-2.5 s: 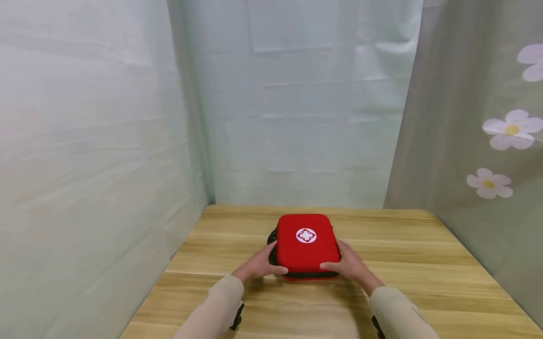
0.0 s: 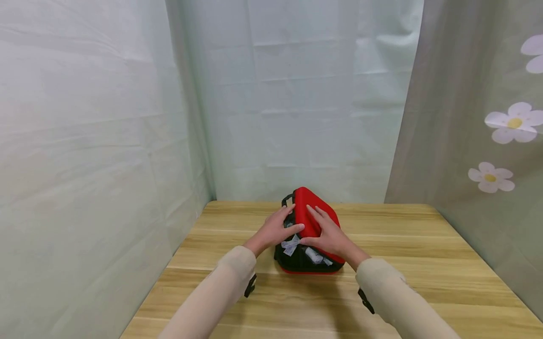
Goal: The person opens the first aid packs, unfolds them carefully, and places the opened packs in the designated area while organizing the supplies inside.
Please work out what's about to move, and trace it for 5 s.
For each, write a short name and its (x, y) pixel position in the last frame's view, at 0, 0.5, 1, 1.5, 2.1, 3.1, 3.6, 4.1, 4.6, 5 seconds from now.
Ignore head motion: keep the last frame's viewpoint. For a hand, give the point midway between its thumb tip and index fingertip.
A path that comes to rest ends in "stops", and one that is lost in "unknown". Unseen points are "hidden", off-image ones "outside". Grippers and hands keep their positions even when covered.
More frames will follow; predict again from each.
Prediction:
red first aid case: (309, 234) (311, 233) (313, 234) (316, 234) (320, 236) (331, 240) (337, 241) (338, 242) stops
left hand: (290, 215) (293, 209) (279, 210) (281, 247) (280, 253) (272, 254) stops
right hand: (295, 223) (298, 222) (304, 217) (310, 215) (324, 211) (371, 217) (394, 240) (399, 253) (400, 267) (404, 266)

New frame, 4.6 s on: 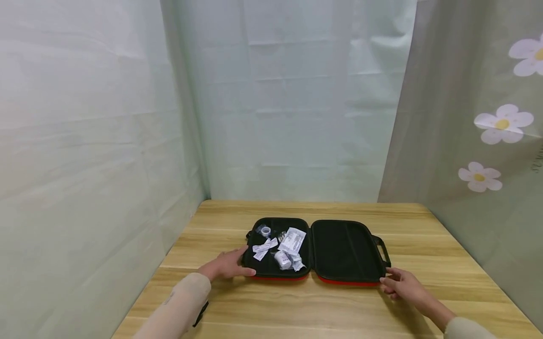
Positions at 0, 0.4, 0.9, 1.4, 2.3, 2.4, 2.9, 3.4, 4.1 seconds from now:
right hand: (376, 276) (379, 275) (368, 251) (344, 237) (300, 240) (297, 242) (282, 253) (274, 262) (275, 265)

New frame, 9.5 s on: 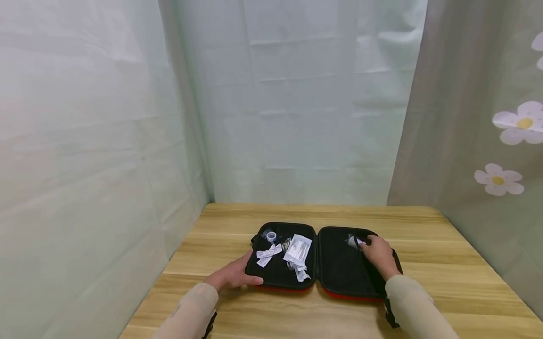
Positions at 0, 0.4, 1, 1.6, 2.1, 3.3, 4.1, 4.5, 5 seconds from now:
wrapped white gauze roll: (356, 242) (355, 243) (348, 242) (339, 239) stops
right hand: (357, 242) (358, 251) (352, 236) (351, 231) (349, 227) (299, 248) (281, 259) stops

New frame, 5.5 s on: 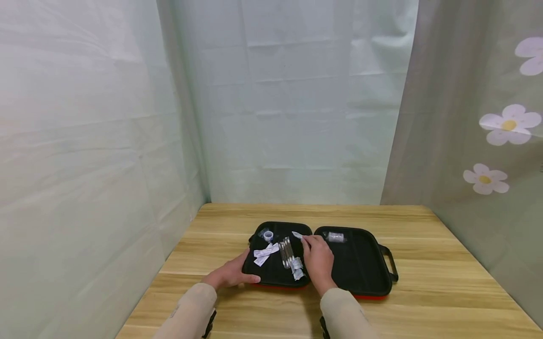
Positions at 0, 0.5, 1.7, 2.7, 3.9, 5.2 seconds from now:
teal and white flat packet: (300, 236) (313, 234) (349, 229) (376, 244) (360, 254) (348, 252)
right hand: (293, 239) (311, 233) (356, 223) (385, 240) (367, 250) (359, 252)

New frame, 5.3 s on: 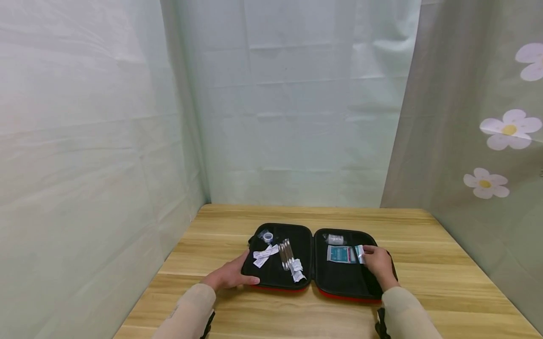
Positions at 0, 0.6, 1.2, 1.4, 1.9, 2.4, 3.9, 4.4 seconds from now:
right hand: (356, 253) (350, 244) (353, 243) (351, 242) (340, 238) (328, 238) (290, 247) (285, 251)

